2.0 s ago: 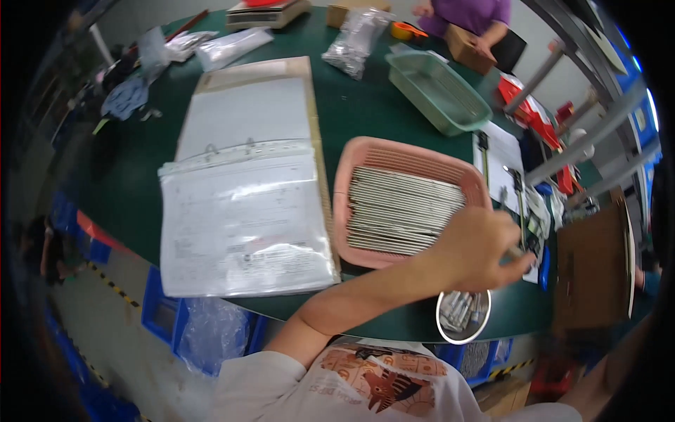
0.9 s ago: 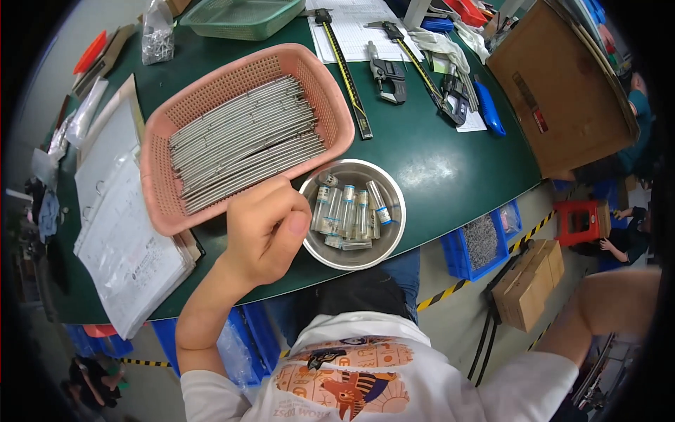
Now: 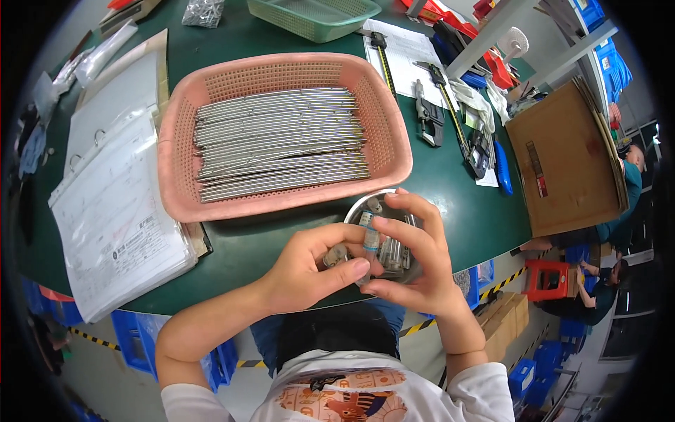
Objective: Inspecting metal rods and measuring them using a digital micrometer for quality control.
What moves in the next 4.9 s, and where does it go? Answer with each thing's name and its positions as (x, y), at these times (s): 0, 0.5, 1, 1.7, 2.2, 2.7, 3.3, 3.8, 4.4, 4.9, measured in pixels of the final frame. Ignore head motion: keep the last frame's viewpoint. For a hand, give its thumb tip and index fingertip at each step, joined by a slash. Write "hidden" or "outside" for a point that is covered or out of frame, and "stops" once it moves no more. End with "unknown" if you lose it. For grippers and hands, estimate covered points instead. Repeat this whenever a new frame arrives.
round steel bowl: (386, 234) (386, 234) (386, 234) (386, 234) (386, 234) (388, 240) (521, 129) (501, 109) stops
small clear vial with grey cap: (334, 256) (323, 230) (322, 228) (320, 229) (321, 227) hidden hidden hidden hidden hidden
small clear vial with blue label: (370, 245) (349, 228) (334, 231) (332, 233) (334, 232) (411, 256) hidden hidden hidden hidden
small clear vial: hidden hidden (396, 246) (422, 233) (416, 232) hidden hidden hidden hidden hidden
blue utility knife: (502, 167) (502, 167) (502, 167) (502, 167) (502, 167) (502, 167) (502, 167) (502, 167) (517, 184) (532, 110)
left hand: (365, 265)/(379, 242) (352, 248)/(350, 228) (335, 246)/(341, 232) (332, 248)/(340, 233) (331, 245)/(341, 232) (385, 261)/(418, 238) (327, 204)/(341, 179) (318, 199)/(329, 186) (331, 209)/(341, 184) (324, 215)/(332, 190)
right hand: (368, 290)/(379, 224) (410, 259)/(415, 220) (391, 266)/(401, 224) (443, 221)/(450, 211) (421, 235)/(422, 212) (412, 261)/(409, 240) (526, 146)/(517, 145) (505, 119)/(507, 135) (524, 180)/(510, 188) (529, 111)/(535, 110)

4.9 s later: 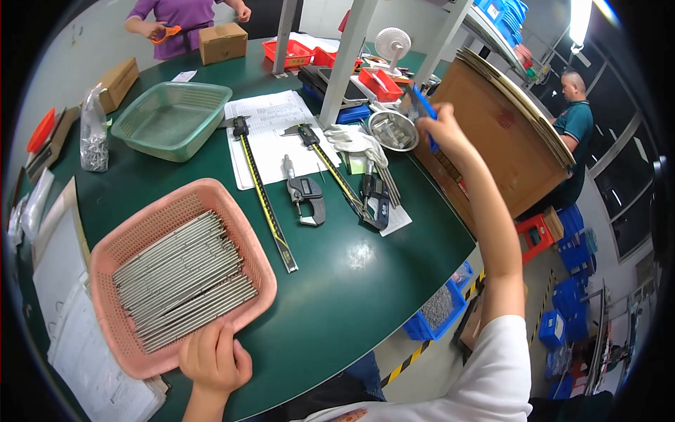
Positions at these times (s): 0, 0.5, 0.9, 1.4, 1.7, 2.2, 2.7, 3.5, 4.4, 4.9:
blue utility knife: (424, 114) (438, 95) (446, 85) hidden hidden hidden hidden hidden hidden hidden
digital micrometer: (305, 195) (305, 195) (305, 195) (305, 195) (305, 195) (319, 180) (294, 184) (222, 200) (158, 232) (126, 261)
thin metal rod: hidden hidden hidden hidden hidden hidden hidden (54, 199) (132, 204) (132, 217)
left hand: (231, 343)/(225, 324) (245, 363)/(224, 346) (231, 368)/(228, 351) (231, 368)/(228, 352) (233, 350)/(228, 336) (195, 277)/(195, 275) (218, 255)/(217, 253) (76, 213)/(76, 213) (154, 207)/(154, 206) (153, 228)/(158, 228)
right hand: (422, 117)/(429, 111) (432, 79)/(430, 83) (425, 86)/(428, 87) (418, 82)/(419, 81) (334, 179)/(331, 167) (324, 183)/(324, 159) (302, 156)/(320, 145) (237, 149)/(216, 155) (177, 198)/(180, 153) (165, 232)/(162, 173)

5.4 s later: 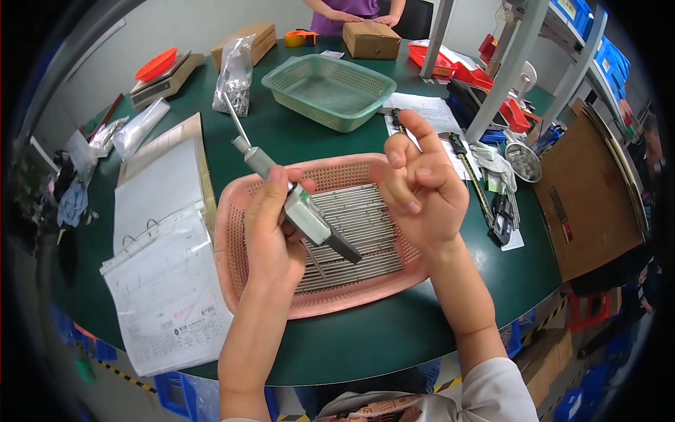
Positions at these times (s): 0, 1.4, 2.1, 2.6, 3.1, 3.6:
digital micrometer: (304, 214) (311, 206) (392, 159) (435, 147) (414, 160) (390, 174)
thin metal rod: (276, 190) (274, 140) (299, 160) (320, 227) (249, 155) (264, 165)
left hand: (270, 167)/(296, 175) (299, 160)/(318, 176) (320, 172)/(331, 182) (310, 240)/(304, 243) (243, 151)/(262, 144) (257, 162)/(276, 157)
right hand: (428, 169)/(404, 115) (361, 206)/(342, 164) (421, 134)/(393, 115) (462, 124)/(433, 96) (446, 130)/(398, 113) (417, 128)/(377, 145)

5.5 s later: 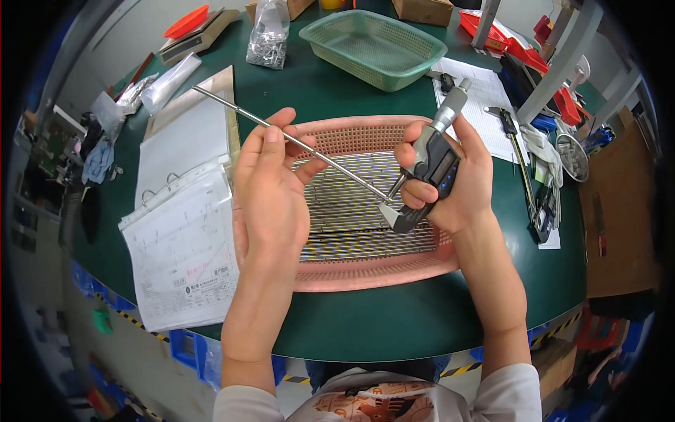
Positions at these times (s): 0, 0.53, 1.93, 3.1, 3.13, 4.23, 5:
digital micrometer: (433, 164) (432, 162) (426, 164) (452, 157) (451, 157) (430, 161) (426, 164)
thin metal rod: (292, 139) (293, 140) (289, 141) (312, 114) (309, 115) (296, 140) (293, 143)
left hand: (271, 128)/(292, 115) (269, 128)/(291, 111) (285, 135)/(290, 115) (335, 124)/(331, 107) (334, 125)/(330, 108) (296, 136)/(296, 116) (293, 141)/(293, 118)
right hand: (459, 113)/(416, 132) (459, 111)/(413, 129) (460, 109)/(401, 137) (487, 107)/(435, 122) (486, 108)/(435, 122) (470, 107)/(407, 133) (461, 104)/(402, 137)

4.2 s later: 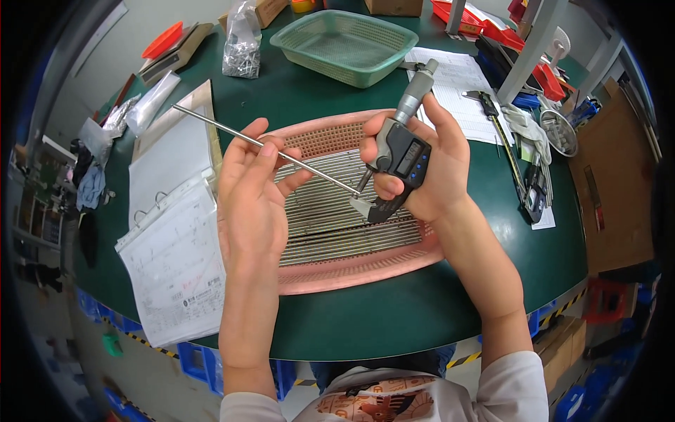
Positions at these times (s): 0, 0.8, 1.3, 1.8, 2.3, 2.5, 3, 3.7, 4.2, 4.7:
thin metal rod: (268, 148) (266, 151) (268, 151) (267, 149) (264, 149) (271, 151) (278, 152) (290, 154) (290, 155) (289, 145)
left hand: (266, 144)/(266, 124) (264, 150)/(263, 127) (264, 149)/(266, 127) (267, 149)/(265, 126) (266, 150)/(263, 126) (269, 149)/(270, 127) (278, 153)/(283, 131) (298, 154)/(296, 130) (297, 158)/(296, 135) (306, 147)/(299, 128)
right hand: (437, 92)/(373, 127) (427, 91)/(369, 132) (423, 98)/(365, 130) (429, 91)/(372, 131) (425, 91)/(368, 130) (426, 96)/(368, 129) (429, 92)/(375, 130) stops

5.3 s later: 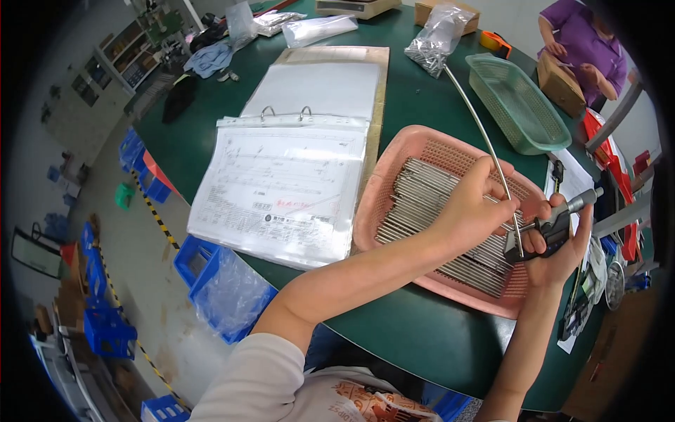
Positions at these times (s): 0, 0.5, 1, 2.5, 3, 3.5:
digital micrometer: (551, 228) (541, 223) stops
thin metal rod: (495, 158) (481, 164) (474, 154) (474, 150) (471, 149) (472, 142)
left hand: (513, 202)/(505, 171) (502, 215)/(494, 178) (498, 208)/(489, 166) (498, 210)/(491, 167) (495, 211)/(488, 166) (498, 209)/(495, 177)
right hand: (588, 205)/(556, 196) (581, 200)/(541, 194) (575, 197)/(537, 189) (579, 194)/(540, 191) stops

